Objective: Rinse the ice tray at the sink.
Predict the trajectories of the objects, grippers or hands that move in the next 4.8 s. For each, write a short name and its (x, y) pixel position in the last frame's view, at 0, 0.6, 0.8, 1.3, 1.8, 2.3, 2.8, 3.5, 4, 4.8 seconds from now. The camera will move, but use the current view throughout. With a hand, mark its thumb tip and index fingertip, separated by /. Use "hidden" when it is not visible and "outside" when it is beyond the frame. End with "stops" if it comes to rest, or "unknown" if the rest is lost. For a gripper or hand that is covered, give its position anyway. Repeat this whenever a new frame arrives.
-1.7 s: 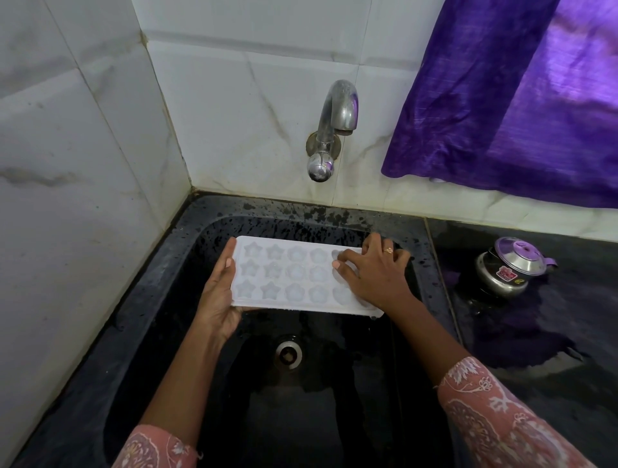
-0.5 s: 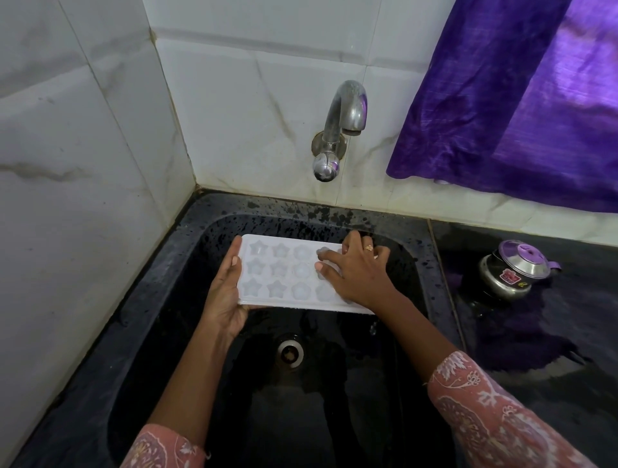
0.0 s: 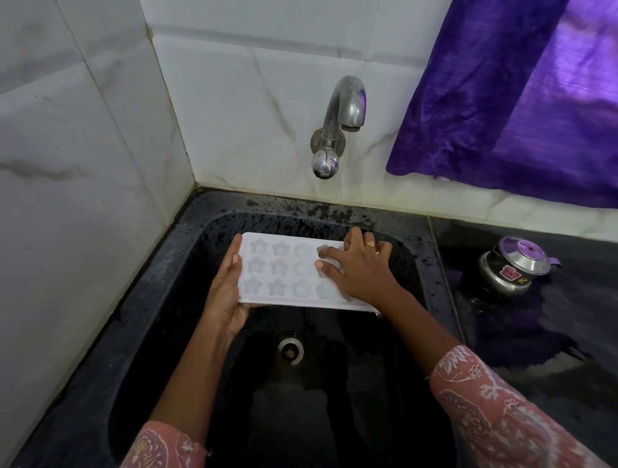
right hand: (319, 259)/(322, 249) (323, 255)/(326, 244) (321, 257)/(322, 245) (308, 255)/(307, 243) (303, 255)/(311, 252) (300, 256)/(305, 249) (281, 253)/(287, 242) (277, 254)/(285, 243) (276, 253)/(285, 244) (254, 254)/(260, 241)

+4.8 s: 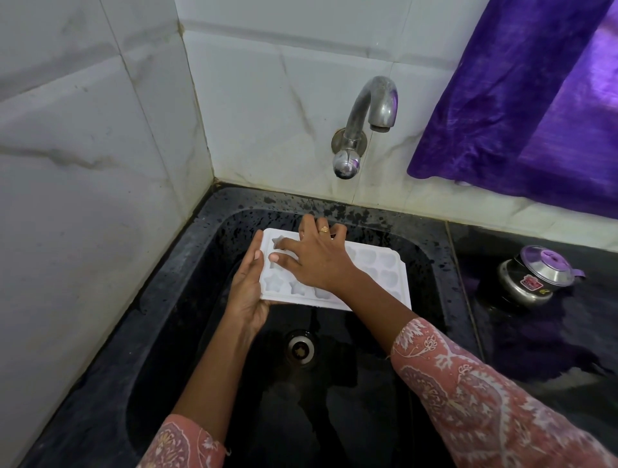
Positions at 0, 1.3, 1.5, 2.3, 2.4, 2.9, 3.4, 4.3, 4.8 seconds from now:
white plastic ice tray: (333, 271) (321, 269) stops
left hand: (262, 250)/(265, 232) (249, 246)/(249, 230) (249, 245)/(249, 229) (247, 247)/(246, 232) (247, 247)/(247, 231) stops
right hand: (273, 250)/(278, 238) (374, 275)/(377, 264) (370, 275)/(374, 264) (372, 275)/(374, 264) (370, 276)/(372, 264) (351, 275)/(353, 258) (354, 274)/(357, 263) (348, 268)/(352, 254) (330, 275)/(334, 264)

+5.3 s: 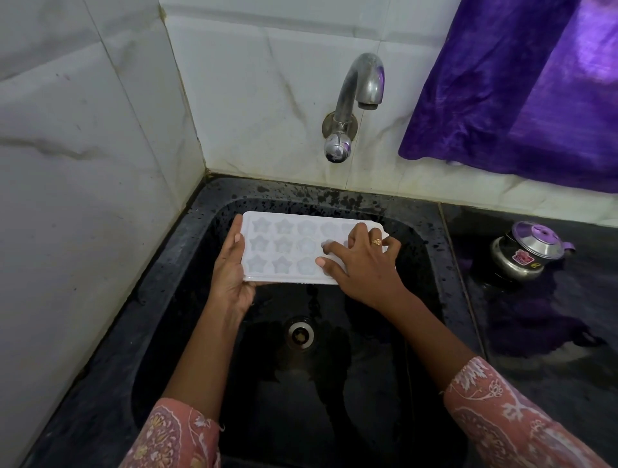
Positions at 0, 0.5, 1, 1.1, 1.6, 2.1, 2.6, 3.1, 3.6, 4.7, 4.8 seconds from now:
right hand: (322, 256)/(325, 245) (305, 249)/(310, 239) (303, 254)/(306, 245) (304, 252)/(312, 245) (299, 254)/(304, 245) (280, 256)/(283, 242) (279, 251)/(285, 240) (275, 250)/(279, 241) (274, 243)/(284, 243) (245, 256)/(251, 242) (246, 255)/(251, 239)

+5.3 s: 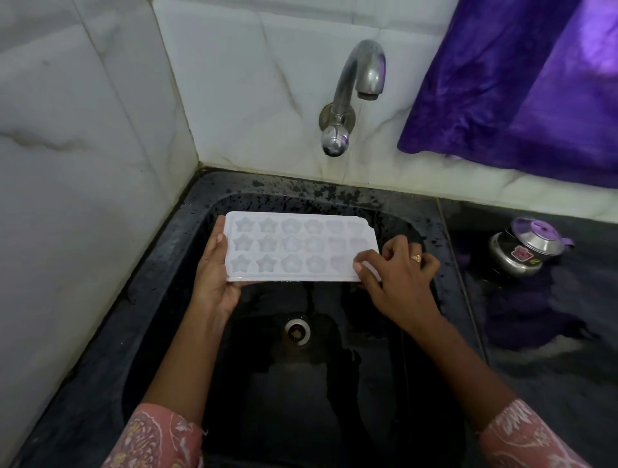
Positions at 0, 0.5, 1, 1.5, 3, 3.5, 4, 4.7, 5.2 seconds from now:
right hand: (360, 262)/(359, 262) (356, 273)/(359, 264) (357, 275)/(364, 265) (357, 274)/(360, 265) (335, 285)/(339, 269) (336, 284)/(341, 269) (335, 290)/(347, 270) (311, 282)/(318, 267) (313, 277)/(318, 263)

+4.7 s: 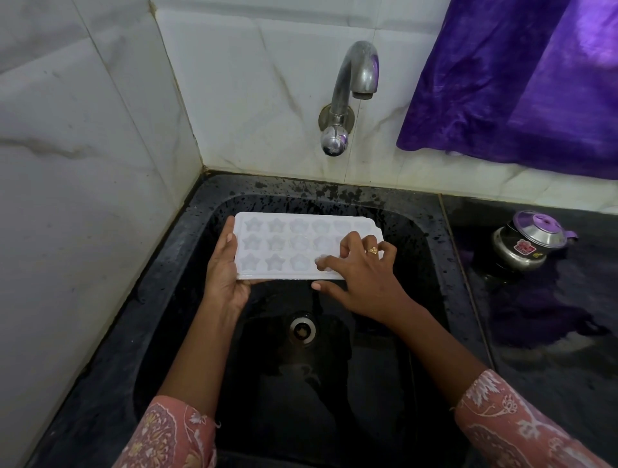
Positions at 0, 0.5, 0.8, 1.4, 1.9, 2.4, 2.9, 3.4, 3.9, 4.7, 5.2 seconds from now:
left hand: (236, 232)/(237, 219) (233, 231)/(235, 218) (236, 231)/(236, 219) (238, 230)/(239, 217) (237, 232)/(238, 218) (237, 232)/(238, 217) (239, 231)/(240, 217) (238, 230)/(239, 216) (240, 231)/(241, 216) (238, 234)/(238, 220) (242, 236)/(250, 227)
right hand: (313, 279)/(321, 264) (315, 274)/(320, 261) (317, 273)/(321, 263) (293, 277)/(300, 264) (293, 274)/(305, 263) (295, 270)/(302, 257) (268, 275)/(281, 264) (269, 272)/(282, 264) (249, 273)/(259, 260) (258, 262)/(261, 248) (383, 245)/(375, 251)

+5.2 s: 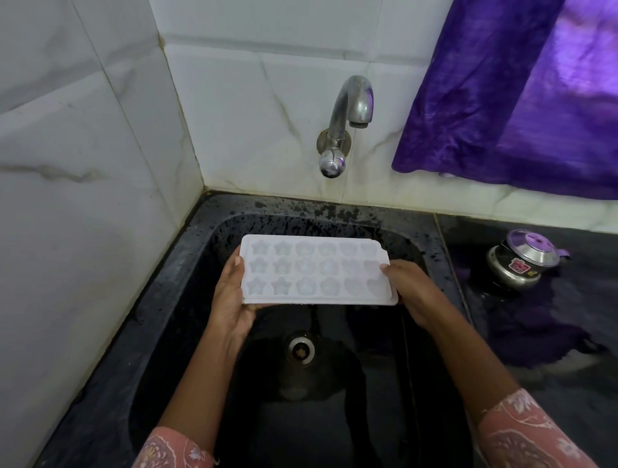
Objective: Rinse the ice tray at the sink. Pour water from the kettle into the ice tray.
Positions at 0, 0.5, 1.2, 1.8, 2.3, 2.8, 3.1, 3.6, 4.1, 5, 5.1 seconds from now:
white plastic ice tray: (318, 270) (317, 267) (324, 260) (399, 296) (517, 338) (547, 358) stops
small steel kettle with lid: (522, 260) (522, 260) (522, 260) (522, 260) (522, 260) (522, 260) (522, 260) (522, 260) (522, 259) (613, 277) outside
left hand: (243, 256)/(250, 247) (247, 255)/(253, 254) (258, 263)/(254, 262) (309, 281)/(305, 264) (425, 312)/(416, 296) (447, 328)/(439, 314) (451, 327)/(442, 315) (488, 296)/(468, 275) (526, 275)/(483, 243) (600, 283)/(570, 252) (614, 288)/(581, 256)
right hand: (381, 264)/(373, 270) (387, 269)/(383, 261) (417, 268)/(402, 259) (461, 305)/(464, 293) (577, 333)/(563, 321) (600, 350)/(597, 355) (603, 353)/(593, 352) (601, 311)/(589, 301) (563, 259)/(554, 251) outside outside

